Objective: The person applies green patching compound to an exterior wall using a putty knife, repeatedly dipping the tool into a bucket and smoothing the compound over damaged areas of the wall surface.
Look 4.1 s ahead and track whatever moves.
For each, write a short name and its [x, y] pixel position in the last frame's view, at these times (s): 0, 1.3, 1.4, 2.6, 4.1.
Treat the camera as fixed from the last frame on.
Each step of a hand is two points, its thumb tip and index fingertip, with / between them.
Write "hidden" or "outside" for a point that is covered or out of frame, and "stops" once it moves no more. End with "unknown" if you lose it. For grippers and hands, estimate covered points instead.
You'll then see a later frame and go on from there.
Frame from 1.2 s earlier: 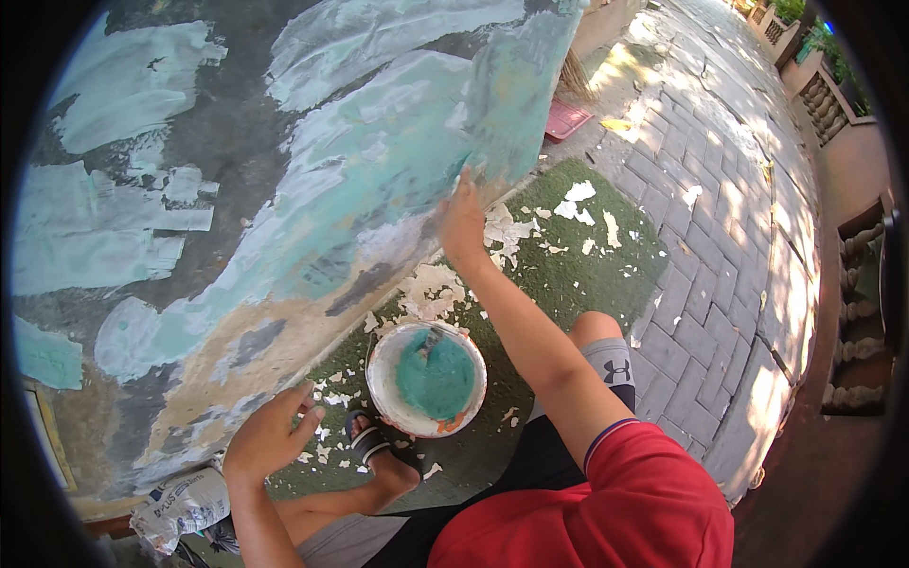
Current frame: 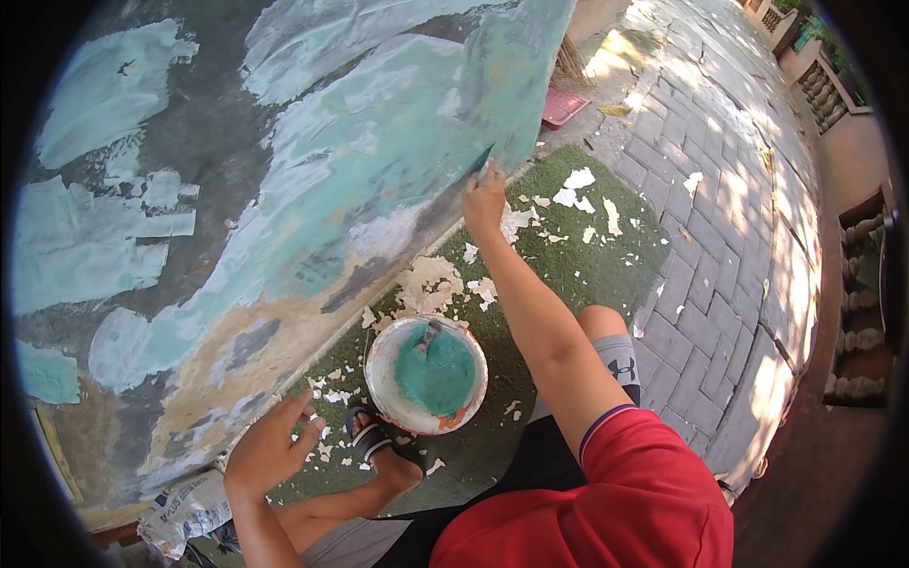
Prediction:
putty knife: [481, 163] [380, 236] [371, 247] [476, 190] [345, 258]
right hand: [471, 182]/[493, 162] [370, 252]/[394, 216] [368, 263]/[390, 226] [462, 205]/[474, 193] [348, 296]/[366, 243]

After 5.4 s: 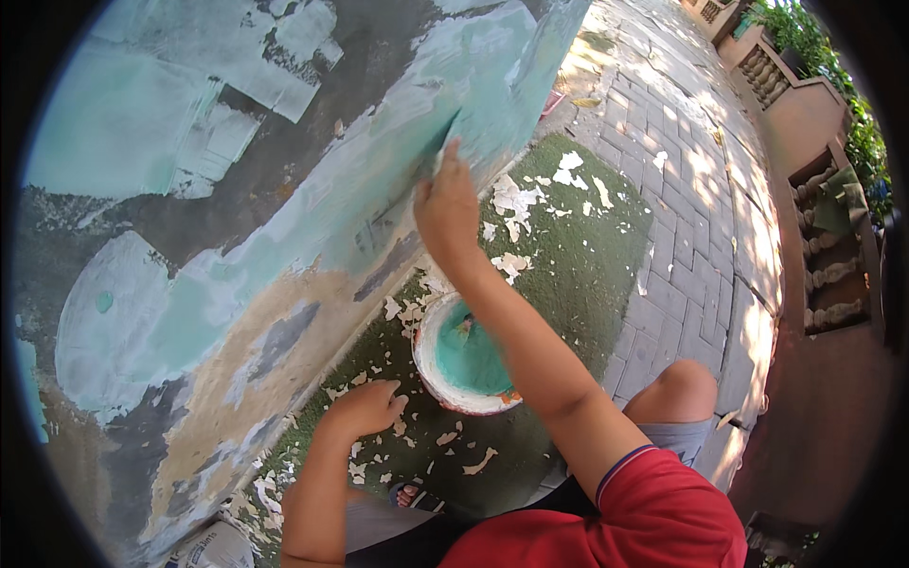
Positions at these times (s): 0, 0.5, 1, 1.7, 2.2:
putty knife: [445, 142] [498, 169] [346, 264] [317, 304] [313, 311]
left hand: [401, 403]/[391, 386] [400, 380]/[389, 369] [386, 409]/[370, 389] [424, 388]/[425, 375] [411, 412]/[416, 414]
right hand: [418, 181]/[453, 142] [467, 185]/[497, 162] [352, 301]/[375, 244] [324, 345]/[349, 288] [312, 352]/[330, 300]

